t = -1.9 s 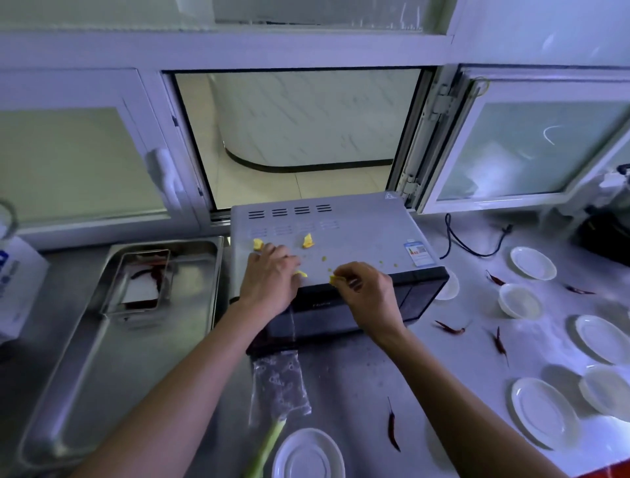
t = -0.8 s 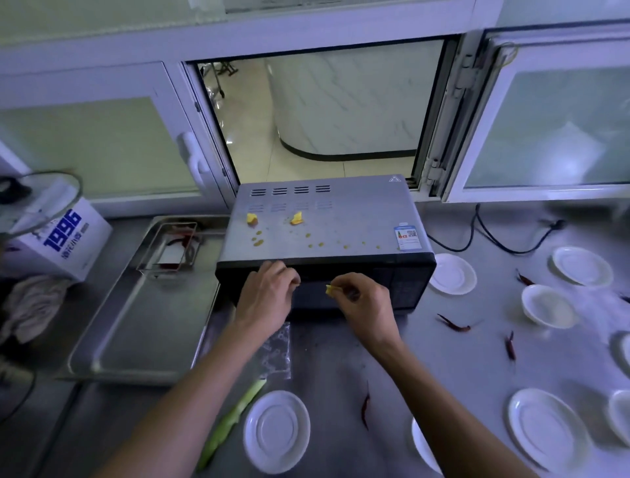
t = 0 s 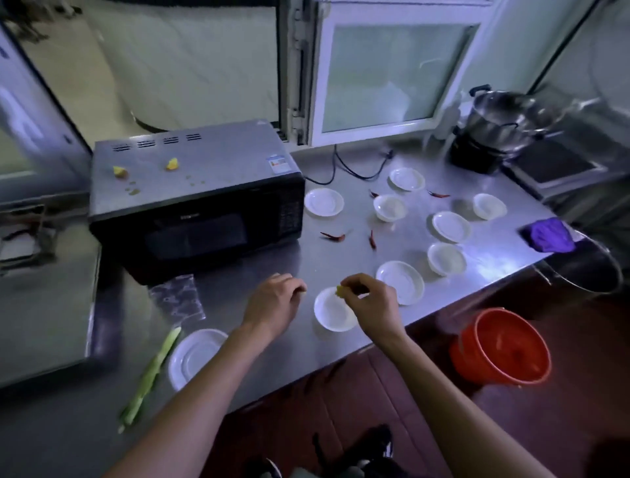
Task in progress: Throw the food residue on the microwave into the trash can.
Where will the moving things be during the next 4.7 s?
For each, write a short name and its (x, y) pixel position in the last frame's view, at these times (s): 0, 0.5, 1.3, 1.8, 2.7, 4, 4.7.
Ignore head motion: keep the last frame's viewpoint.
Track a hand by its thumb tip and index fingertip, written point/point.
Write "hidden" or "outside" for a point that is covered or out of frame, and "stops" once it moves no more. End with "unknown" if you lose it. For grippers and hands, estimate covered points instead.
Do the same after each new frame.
small yellow food scrap: hidden (478, 310) hidden hidden (560, 336) hidden hidden
yellow food scrap: (341, 291) (524, 318) outside (604, 317) (574, 349) hidden hidden
left hand: (299, 292)/(303, 292) (476, 307)/(476, 309) (602, 334)/(601, 335) (587, 298)/(587, 299) (560, 335)/(563, 336) (517, 343)/(514, 343) (565, 330)/(560, 325)
right hand: (342, 292)/(341, 291) (520, 318)/(526, 317) outside (604, 318)/(605, 315) (576, 351)/(575, 349) (528, 359)/(525, 358) (581, 343)/(575, 342)

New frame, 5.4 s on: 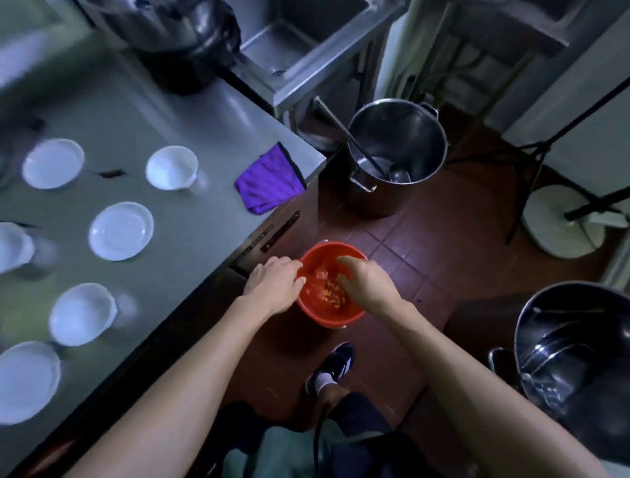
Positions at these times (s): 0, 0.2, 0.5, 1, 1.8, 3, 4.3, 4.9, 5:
left hand: (305, 275)/(299, 261) (248, 278)/(246, 264) (136, 321)/(140, 305) outside outside outside outside outside outside
right hand: (341, 275)/(337, 258) (297, 270)/(290, 256) (175, 295)/(170, 280) outside outside outside outside outside outside

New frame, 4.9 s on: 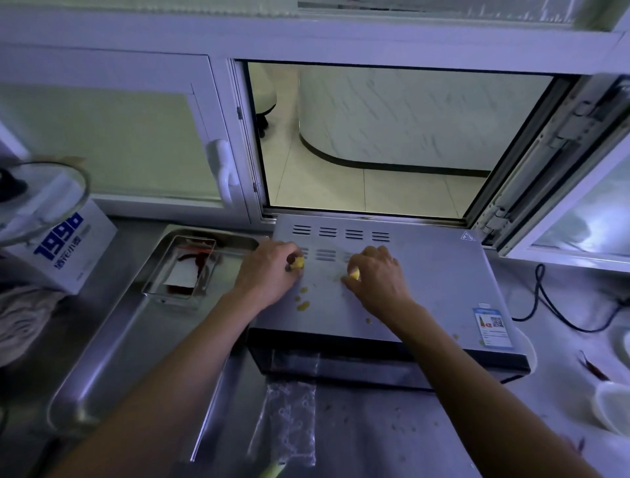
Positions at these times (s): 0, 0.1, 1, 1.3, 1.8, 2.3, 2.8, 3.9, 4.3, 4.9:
yellow food chunk: (297, 262) (298, 264) (376, 327) (480, 413) outside hidden outside outside outside outside
yellow food wedge: (354, 275) (357, 277) (430, 349) hidden hidden hidden hidden hidden outside outside
left hand: (300, 268)/(300, 258) (300, 270)/(301, 258) (379, 329)/(380, 324) (481, 421)/(483, 410) outside unknown
right hand: (346, 274)/(351, 270) (349, 276)/(353, 272) (431, 353)/(426, 345) (531, 460)/(527, 438) outside unknown

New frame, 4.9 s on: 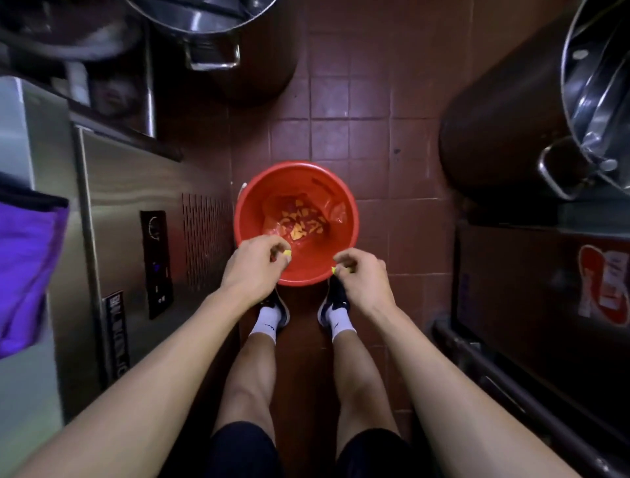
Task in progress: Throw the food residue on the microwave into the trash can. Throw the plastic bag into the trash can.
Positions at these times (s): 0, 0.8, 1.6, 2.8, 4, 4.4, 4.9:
yellow food chunk: (286, 254) (295, 225) hidden hidden hidden hidden hidden
yellow food wedge: (335, 269) (310, 228) hidden hidden hidden hidden hidden
left hand: (288, 253)/(290, 251) (294, 225)/(295, 219) (289, 254)/(290, 238) outside outside outside outside
right hand: (341, 266)/(333, 261) (323, 240)/(319, 235) (332, 239)/(330, 230) outside outside outside outside

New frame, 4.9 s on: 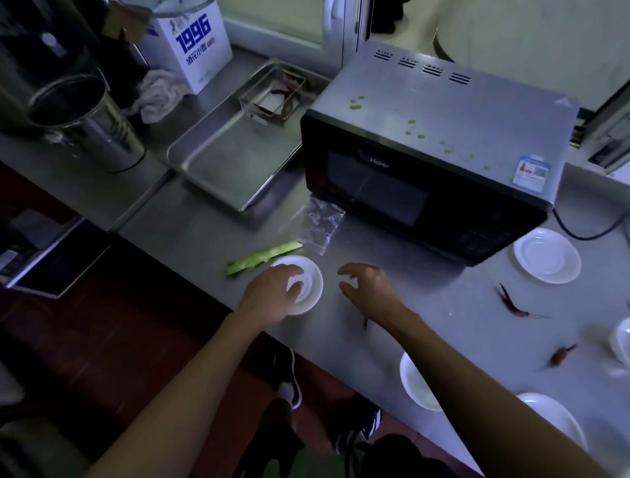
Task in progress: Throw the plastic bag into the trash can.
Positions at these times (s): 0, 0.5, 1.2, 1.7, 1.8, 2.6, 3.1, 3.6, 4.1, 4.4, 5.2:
clear plastic bag: (318, 225) (318, 225) (318, 227) (364, 251) (382, 267) outside outside outside outside outside outside
left hand: (299, 284)/(301, 271) (283, 234)/(288, 230) (286, 229)/(282, 233) (324, 231)/(332, 227) (339, 244)/(348, 240) outside outside outside outside outside outside
right hand: (343, 284)/(339, 272) (319, 248)/(325, 231) (321, 237)/(336, 221) (371, 267)/(386, 250) (390, 287)/(406, 271) outside outside outside outside outside outside

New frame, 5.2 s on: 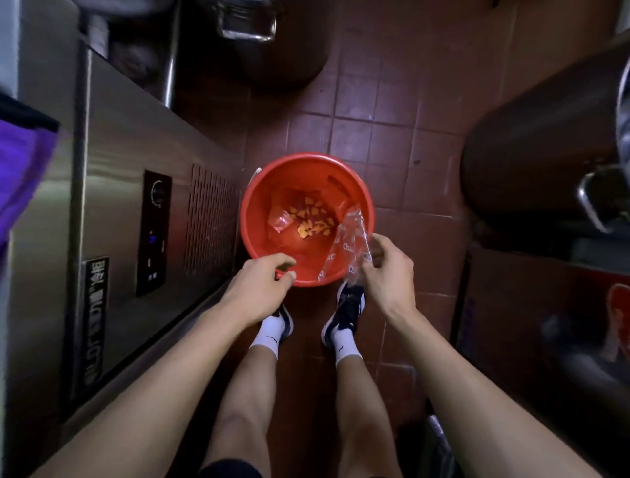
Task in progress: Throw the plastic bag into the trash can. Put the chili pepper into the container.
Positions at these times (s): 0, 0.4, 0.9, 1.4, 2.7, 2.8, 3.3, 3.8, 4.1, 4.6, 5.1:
clear plastic bag: (351, 244) (339, 225) (316, 225) (314, 226) (314, 226) (314, 226) hidden hidden hidden hidden hidden
left hand: (293, 272)/(296, 261) (296, 251)/(298, 242) (291, 243)/(293, 238) (305, 246)/(307, 237) (164, 432)/(151, 358) outside/(109, 401) outside outside outside outside outside
right hand: (366, 256)/(370, 233) (347, 235)/(349, 215) (319, 227)/(325, 215) (339, 230)/(339, 215) (282, 377)/(249, 296) (231, 425)/(185, 350) outside outside outside outside outside

